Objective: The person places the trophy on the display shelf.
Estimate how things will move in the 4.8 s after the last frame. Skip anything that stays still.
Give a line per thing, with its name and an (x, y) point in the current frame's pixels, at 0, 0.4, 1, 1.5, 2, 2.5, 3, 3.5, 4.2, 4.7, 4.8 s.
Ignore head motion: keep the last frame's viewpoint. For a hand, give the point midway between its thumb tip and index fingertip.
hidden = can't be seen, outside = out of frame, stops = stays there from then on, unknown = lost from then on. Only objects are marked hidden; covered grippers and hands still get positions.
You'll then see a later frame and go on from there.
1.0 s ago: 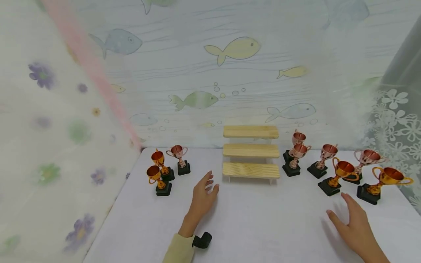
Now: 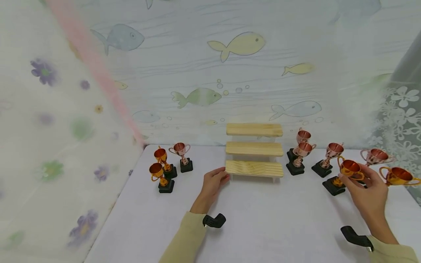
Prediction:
small gold trophy: (342, 176) (342, 176) (341, 180) (326, 178) (306, 176) (291, 171) (271, 158) (263, 144) (251, 120) (246, 113) (245, 114)
right hand: (348, 169) (345, 167) (343, 169) (325, 171) (306, 171) (291, 164) (273, 153) (264, 138) (252, 112) (245, 104) (244, 104)

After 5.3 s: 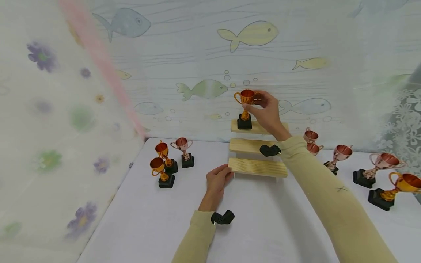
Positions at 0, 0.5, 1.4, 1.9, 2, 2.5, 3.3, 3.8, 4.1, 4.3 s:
small rose-bronze trophy: (310, 153) (310, 153) (310, 153) (310, 153) (310, 153) (310, 153) (307, 157) (306, 158) (301, 157) (301, 162)
right hand: (245, 100) (242, 98) (253, 104) (306, 114) (309, 122) (310, 138) (307, 146) (304, 150) (298, 152) (295, 152)

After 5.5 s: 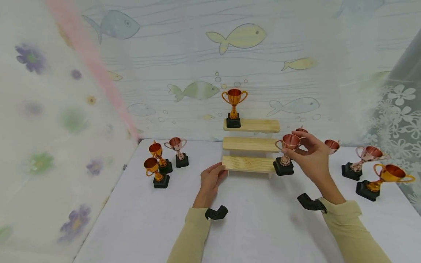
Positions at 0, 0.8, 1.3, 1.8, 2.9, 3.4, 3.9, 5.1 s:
small rose-bronze trophy: (287, 155) (267, 123) (257, 111) (255, 110) stops
right hand: (285, 143) (267, 110) (256, 98) (253, 97) (250, 96) (252, 98) (280, 112) (334, 142)

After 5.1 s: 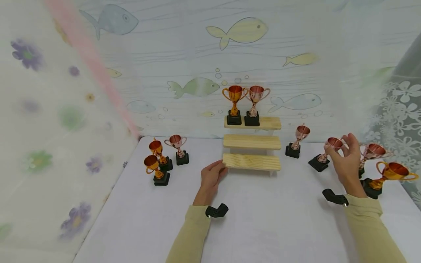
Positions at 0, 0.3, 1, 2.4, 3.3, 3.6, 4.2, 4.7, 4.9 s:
small rose-bronze trophy: (326, 154) (325, 154) (327, 159) (299, 159) (288, 139) (287, 132) (284, 113) (277, 106) (276, 106)
right hand: (336, 139) (331, 142) (325, 148) (301, 146) (290, 128) (291, 119) (285, 101) (278, 94) (276, 94)

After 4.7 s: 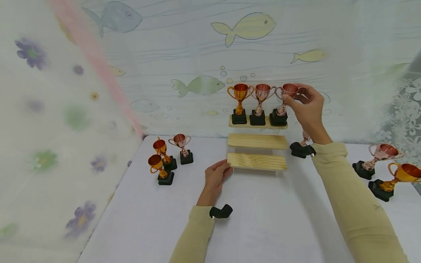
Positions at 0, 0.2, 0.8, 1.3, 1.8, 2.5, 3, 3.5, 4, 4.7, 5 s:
small rose-bronze trophy: (304, 141) (304, 141) (304, 141) (304, 141) (304, 141) (304, 141) (302, 140) (300, 141) (301, 145) (305, 153) (305, 156)
right hand: (285, 92) (283, 92) (281, 93) (298, 94) (331, 112) (303, 132) (304, 129) (302, 130) (304, 133) (308, 142) (309, 145)

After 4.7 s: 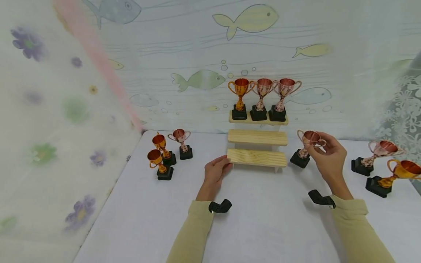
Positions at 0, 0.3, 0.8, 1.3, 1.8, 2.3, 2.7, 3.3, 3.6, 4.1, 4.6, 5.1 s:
small rose-bronze trophy: (305, 149) (305, 152) (299, 157) (294, 158) (284, 154) (266, 144) (248, 129) (240, 122) stops
right hand: (308, 139) (309, 142) (301, 148) (295, 149) (286, 146) (269, 134) (250, 120) (240, 110) (240, 110) (244, 114) (269, 127) (338, 152)

